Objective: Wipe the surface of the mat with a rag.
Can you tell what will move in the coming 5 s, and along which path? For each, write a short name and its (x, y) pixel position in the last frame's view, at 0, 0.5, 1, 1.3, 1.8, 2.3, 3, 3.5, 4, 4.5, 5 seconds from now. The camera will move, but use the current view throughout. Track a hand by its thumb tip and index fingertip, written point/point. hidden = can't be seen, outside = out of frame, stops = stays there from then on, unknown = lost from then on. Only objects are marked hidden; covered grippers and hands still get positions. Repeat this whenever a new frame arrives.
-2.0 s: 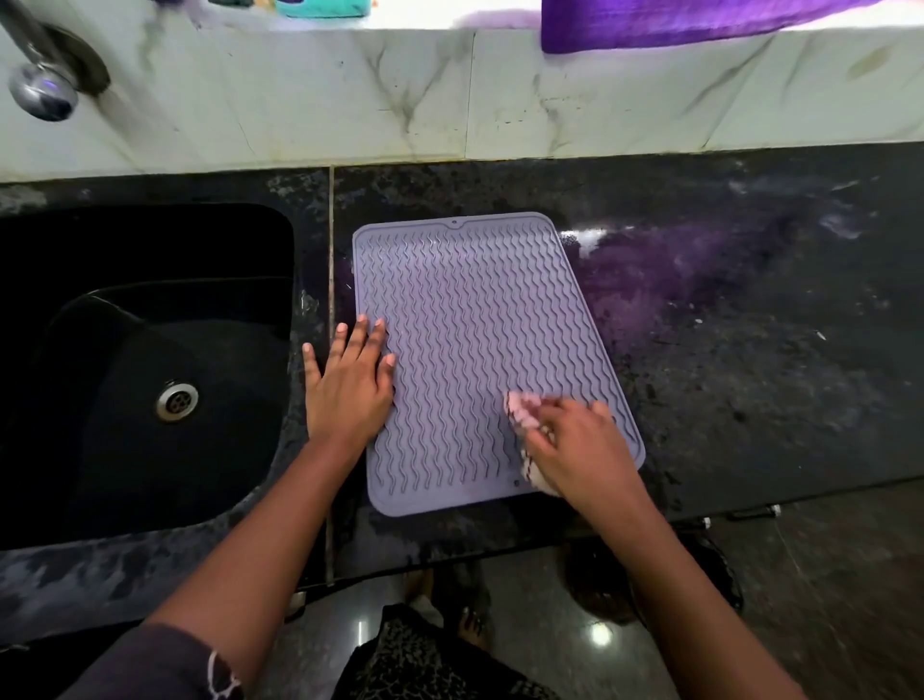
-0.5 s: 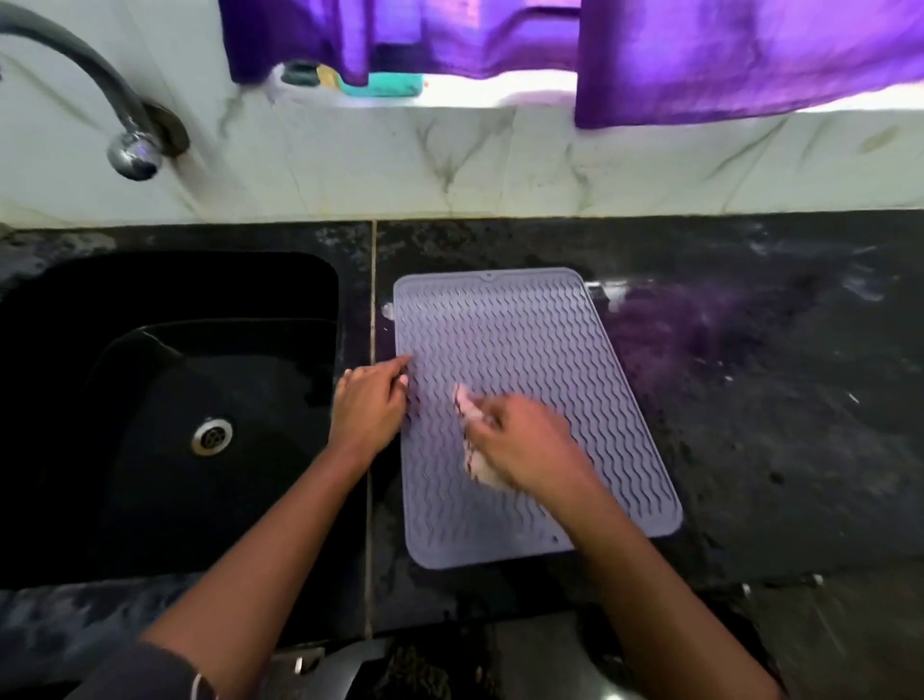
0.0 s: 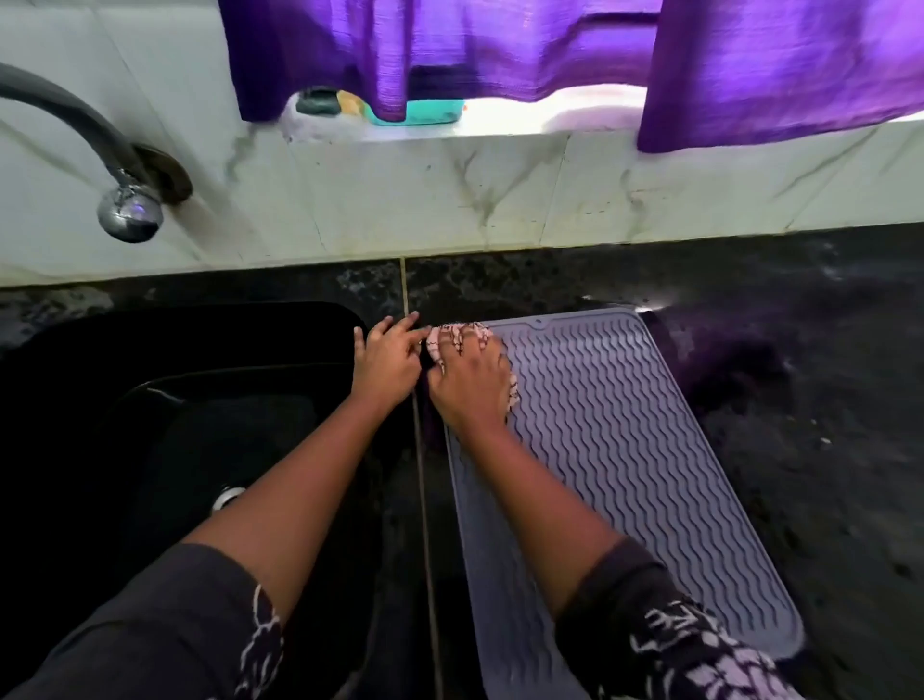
pink checkered rag: (474, 364) (466, 394) (491, 446) (479, 399) (477, 388) (479, 431) (483, 392) (485, 402) (487, 421) (511, 499) (509, 554)
left hand: (413, 343)/(428, 323) (440, 338)/(435, 319) (441, 336)/(437, 333) (441, 335)/(434, 335) (439, 336)/(435, 334) (442, 335)/(435, 333) (443, 334)/(444, 316) (443, 334)/(441, 309) (442, 332)/(441, 310) (450, 342)/(441, 309) (445, 398)/(452, 362)
right hand: (439, 368)/(448, 338) (446, 374)/(452, 360) (449, 461)/(461, 407) (445, 404)/(452, 361) (457, 386)/(465, 351) (458, 408)/(466, 384) (448, 391)/(457, 357) (453, 398)/(463, 365) (456, 416)/(464, 382) (473, 505)/(476, 460) (484, 531)/(480, 496)

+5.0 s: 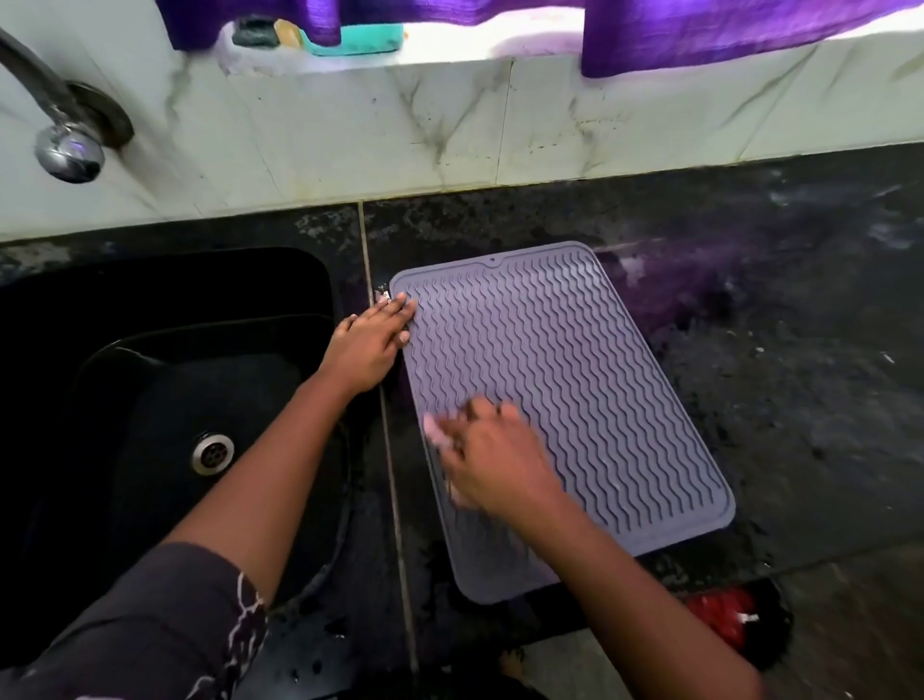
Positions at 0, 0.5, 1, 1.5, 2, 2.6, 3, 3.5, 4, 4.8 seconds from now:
pink checkered rag: (462, 456) (477, 382) (490, 469) (503, 513) (509, 506) (506, 555) (531, 576) (564, 574) (528, 502) (512, 481)
left hand: (405, 330)/(410, 297) (401, 331)/(410, 297) (402, 331)/(409, 298) (419, 375)/(413, 333) (418, 395)/(411, 353) (427, 427)/(417, 379) (428, 426)/(415, 379) (439, 452)/(430, 407) (420, 446)/(426, 403) (421, 445)/(423, 402)
right hand: (436, 435)/(434, 410) (436, 401)/(419, 386) (439, 474)/(436, 443) (455, 523)/(451, 488) (471, 515)/(477, 484) (490, 551)/(482, 514) (513, 609)/(498, 568) (560, 642)/(533, 586) (503, 555)/(492, 505) (483, 537)/(461, 505)

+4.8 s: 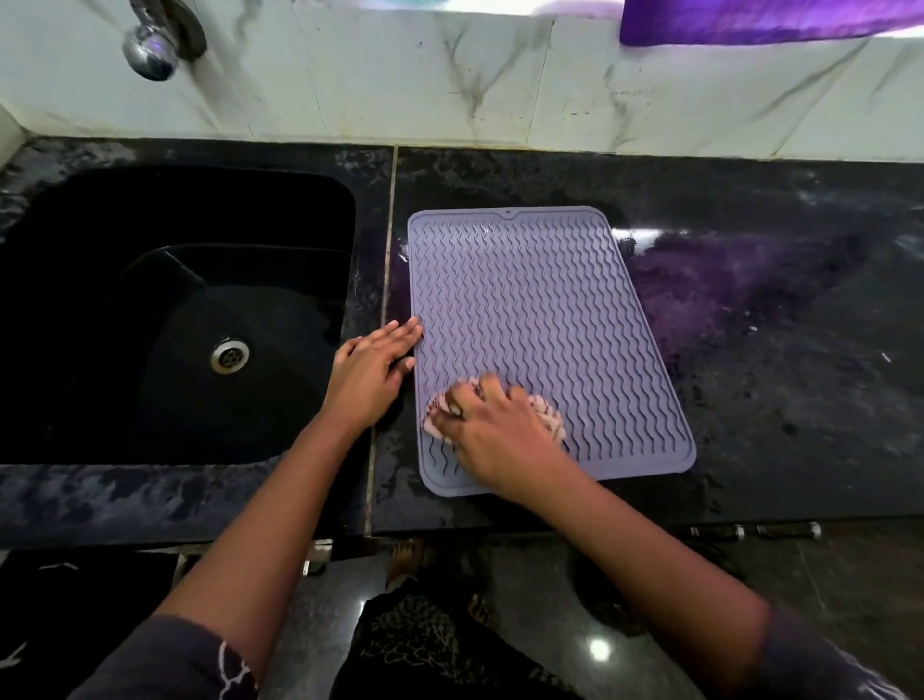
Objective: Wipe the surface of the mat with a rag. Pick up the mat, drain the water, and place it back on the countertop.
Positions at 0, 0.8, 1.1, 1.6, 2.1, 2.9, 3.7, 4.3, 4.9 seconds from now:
gray silicone drying mat: (530, 335) (530, 335) (530, 335) (530, 335) (530, 343) outside hidden (906, 211) (535, 290)
pink checkered rag: (492, 416) (558, 422) (671, 291) (704, 274) (718, 284) stops
left hand: (410, 355)/(419, 317) (509, 334)/(511, 342) (658, 272)/(695, 282) (658, 208)/(632, 165) (447, 238)/(419, 211) outside outside outside (434, 162)/(423, 162)
right hand: (448, 431)/(435, 404) (534, 402)/(535, 352) (671, 276)/(732, 234) (709, 261)/(745, 234) (582, 220)/(579, 203) outside outside outside (596, 162)/(597, 161)

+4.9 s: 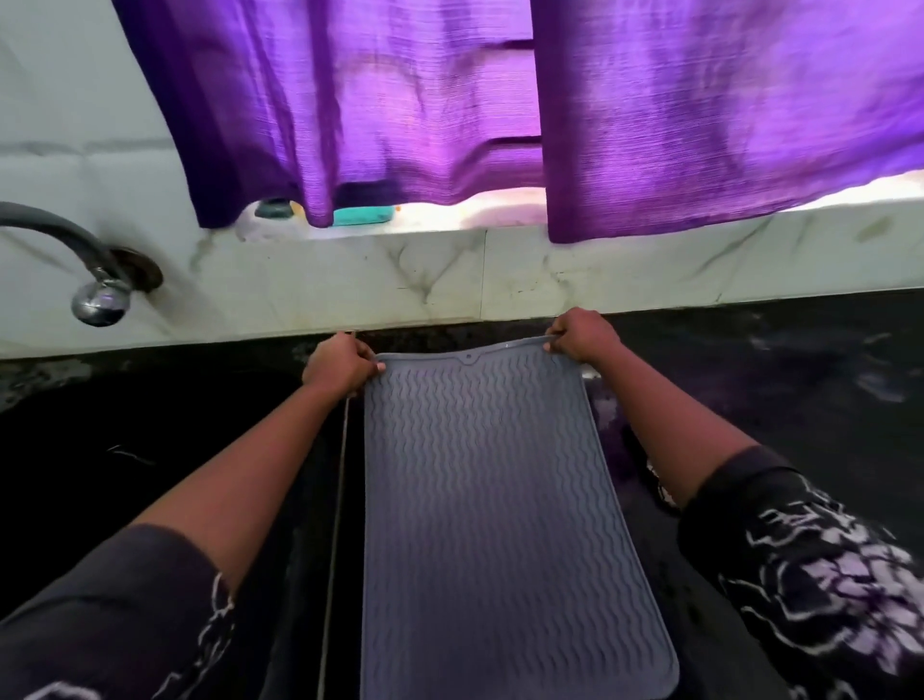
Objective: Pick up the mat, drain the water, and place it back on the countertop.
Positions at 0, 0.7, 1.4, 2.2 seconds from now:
left hand: (385, 365)/(373, 366) (447, 415)/(413, 376) (502, 594)/(448, 530) (486, 554)/(435, 491)
right hand: (545, 347)/(547, 343) (501, 405)/(524, 370) (538, 588)/(555, 513) (510, 529)/(533, 477)

